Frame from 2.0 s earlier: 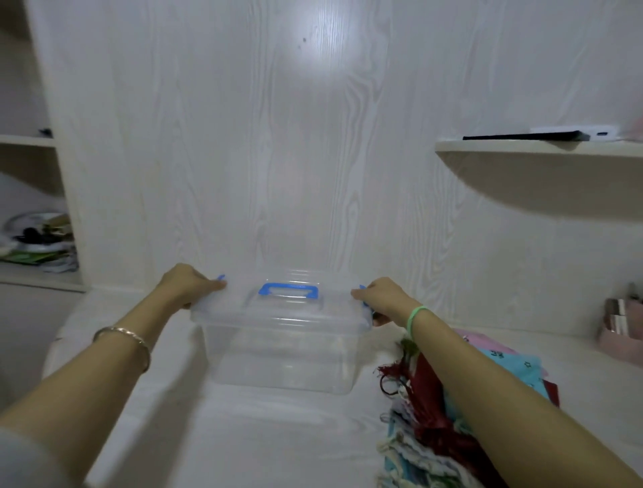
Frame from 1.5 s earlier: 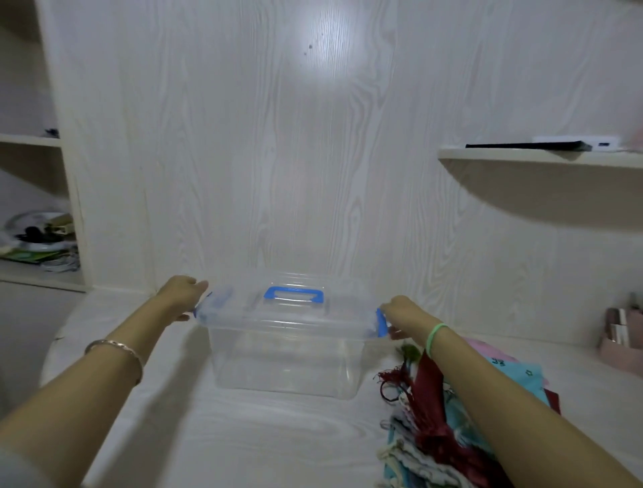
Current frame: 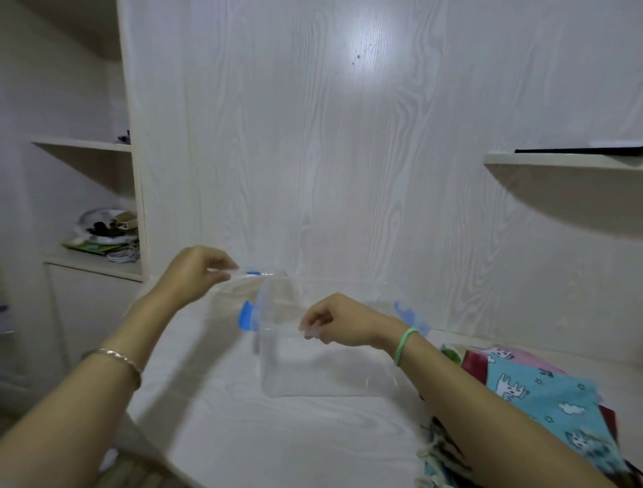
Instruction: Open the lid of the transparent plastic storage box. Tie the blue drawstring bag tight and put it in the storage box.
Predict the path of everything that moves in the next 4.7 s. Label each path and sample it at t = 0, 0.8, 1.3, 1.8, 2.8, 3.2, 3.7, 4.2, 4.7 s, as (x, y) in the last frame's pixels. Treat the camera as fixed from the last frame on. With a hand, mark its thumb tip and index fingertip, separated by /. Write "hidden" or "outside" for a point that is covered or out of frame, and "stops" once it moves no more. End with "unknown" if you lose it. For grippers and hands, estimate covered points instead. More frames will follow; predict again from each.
clear plastic lid with blue handle: (263, 287) (230, 333) (222, 341) (243, 333) stops
clear storage box with blue latches: (332, 352) (324, 374) (300, 359) (304, 352) stops
blue unicorn drawstring bag: (548, 408) (548, 408) (548, 408) (548, 408) (455, 368) (455, 361) (488, 323) (479, 353) (486, 363)
red satin drawstring bag: (480, 370) (480, 370) (480, 370) (480, 370) (457, 395) (488, 402) stops
stack of patterned cloth pouches: (457, 458) (457, 458) (457, 458) (457, 458) (470, 457) (457, 450) stops
left hand: (227, 280)/(234, 272) (172, 360)/(190, 350) (169, 378)/(172, 386) (237, 269)/(247, 267) (478, 451)/(441, 386) (409, 381)/(416, 389) (426, 295)/(421, 290) (384, 296)/(378, 296) (427, 280)/(426, 287)
right hand: (327, 336)/(303, 333) (397, 331)/(360, 342) (356, 307)/(353, 298) (352, 286)/(367, 275) (457, 412)/(433, 370) (479, 395)/(462, 388) (499, 301)/(496, 305) (540, 315)/(555, 327) (488, 304)/(468, 296)

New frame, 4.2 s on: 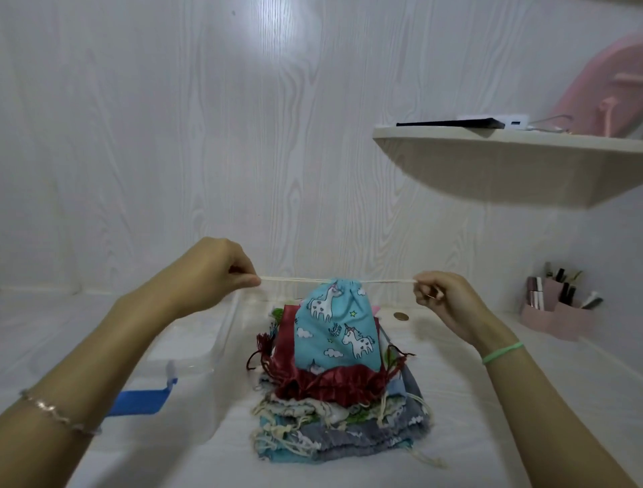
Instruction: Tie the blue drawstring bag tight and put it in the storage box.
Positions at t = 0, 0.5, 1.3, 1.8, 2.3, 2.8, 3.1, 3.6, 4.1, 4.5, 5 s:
blue unicorn drawstring bag: (337, 327) (332, 338) (327, 348) (324, 352) (328, 342) (327, 339) (325, 340) (316, 338) (328, 357) (327, 352) (329, 342)
left hand: (261, 279)/(258, 279) (297, 257)/(298, 265) (345, 273)/(328, 287) (327, 303)/(308, 316) (336, 296)/(324, 309) (332, 285)/(336, 305) (332, 277)/(328, 304) (322, 277)/(329, 295) (317, 275)/(321, 273) (345, 279)/(350, 261) (324, 300)/(329, 292)
right hand: (416, 280)/(425, 290) (365, 275)/(351, 270) (334, 292)/(337, 280) (326, 314)/(312, 304) (335, 296)/(336, 288) (329, 291)/(323, 286) (341, 266)/(334, 274) (357, 245)/(339, 250) (325, 308)/(339, 319) (332, 301)/(343, 318) (338, 286)/(341, 300)

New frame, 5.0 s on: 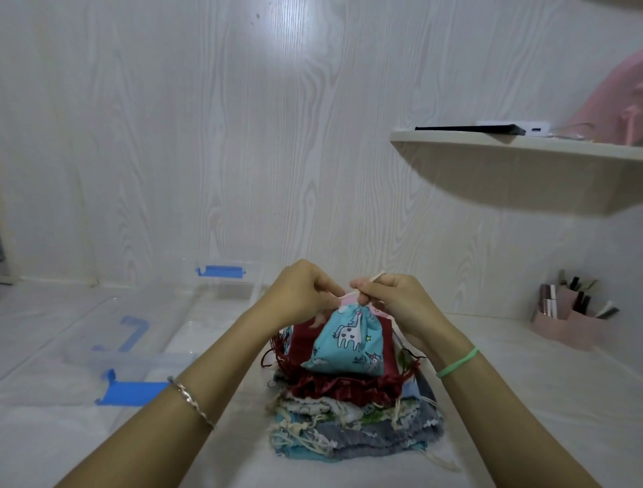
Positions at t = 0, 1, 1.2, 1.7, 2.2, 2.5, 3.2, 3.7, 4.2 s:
blue unicorn drawstring bag: (348, 342) (345, 343) (338, 339) (338, 341) (341, 338) (337, 339) (339, 343) (340, 355) (342, 349)
left hand: (343, 300)/(347, 293) (351, 292)/(345, 299) (351, 286)/(353, 286) (346, 286)/(338, 303) (341, 293)/(343, 291) (345, 282)/(349, 280) (345, 285)/(354, 278) (352, 296)/(337, 274) (350, 297)/(346, 308)
right hand: (357, 287)/(360, 301) (345, 294)/(344, 302) (351, 294)/(341, 301) (349, 291)/(357, 291) (366, 295)/(367, 298) (367, 276)/(357, 300) (349, 303)/(344, 307) (343, 312)/(341, 313) (344, 297)/(342, 296)

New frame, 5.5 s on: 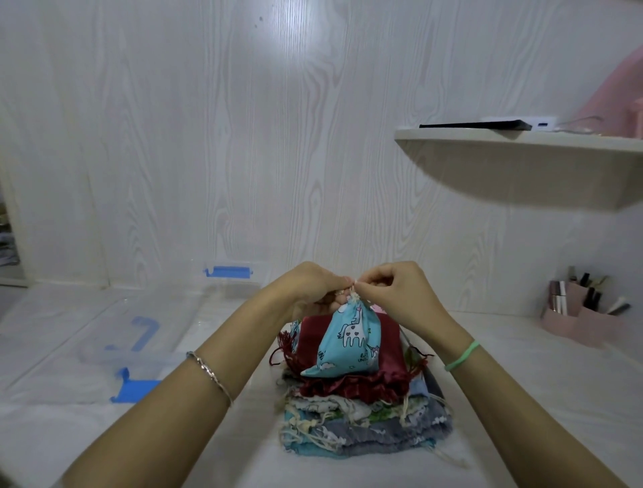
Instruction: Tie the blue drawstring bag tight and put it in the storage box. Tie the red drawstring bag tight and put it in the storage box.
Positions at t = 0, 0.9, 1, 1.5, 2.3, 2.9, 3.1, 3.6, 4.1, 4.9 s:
blue unicorn drawstring bag: (348, 340) (349, 298) (338, 260) (193, 270) (200, 370) (224, 379) stops
red satin drawstring bag: (354, 377) (354, 377) (354, 377) (354, 377) (354, 377) (354, 377) (364, 353) (373, 318) (372, 324) (371, 331)
left hand: (352, 283)/(353, 295) (322, 249)/(315, 284) (304, 232)/(292, 271) (201, 269)/(206, 272) (203, 347)/(203, 344) (329, 290)/(326, 295) (331, 407)/(320, 373) (324, 293)/(313, 297) (323, 263)/(310, 288) (319, 288)/(310, 294)
right hand: (356, 285)/(356, 291) (359, 262)/(356, 253) (353, 231)/(354, 220) (212, 275)/(200, 263) (216, 354)/(214, 354) (360, 316)/(352, 319) (393, 409)/(393, 386) (389, 304)/(381, 309) (402, 296)/(385, 299) (410, 291)/(396, 294)

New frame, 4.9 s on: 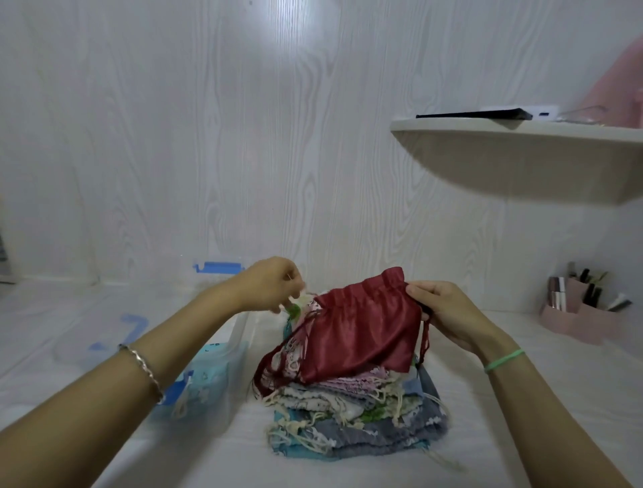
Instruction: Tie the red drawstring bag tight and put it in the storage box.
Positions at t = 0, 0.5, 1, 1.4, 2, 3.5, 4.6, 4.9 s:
red satin drawstring bag: (360, 330) (364, 327) (361, 318) (357, 320) (359, 322) (346, 331) (353, 389) (357, 391)
left hand: (310, 285)/(301, 290) (320, 347)/(312, 339) (278, 255)/(282, 262) (263, 257)/(275, 259) (268, 249)/(279, 252) (243, 257)/(251, 250) (353, 281)/(352, 289) (331, 286)/(332, 273)
right hand: (405, 288)/(390, 290) (402, 285)/(385, 286) (418, 297)/(411, 312) (416, 300)/(410, 311) (420, 310)/(398, 310) (452, 305)/(443, 313) (347, 313)/(327, 312) (353, 309)/(339, 322)

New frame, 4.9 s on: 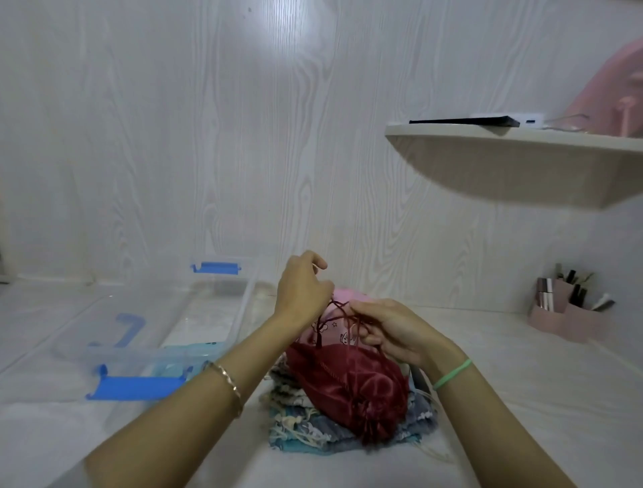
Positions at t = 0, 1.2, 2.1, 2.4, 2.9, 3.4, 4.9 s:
red satin drawstring bag: (352, 385) (361, 396) (353, 388) (351, 384) (351, 378) stops
left hand: (327, 285)/(328, 272) (362, 366)/(351, 380) (359, 313)/(346, 344) (363, 310)/(352, 335) (347, 323)/(345, 344) (296, 315)/(293, 312) (342, 337)/(338, 335)
right hand: (348, 308)/(334, 320) (348, 317)/(338, 306) (361, 331)/(348, 310) (365, 333)/(354, 340) (407, 303)/(400, 306) (395, 339)/(381, 352) (378, 395)/(381, 398)

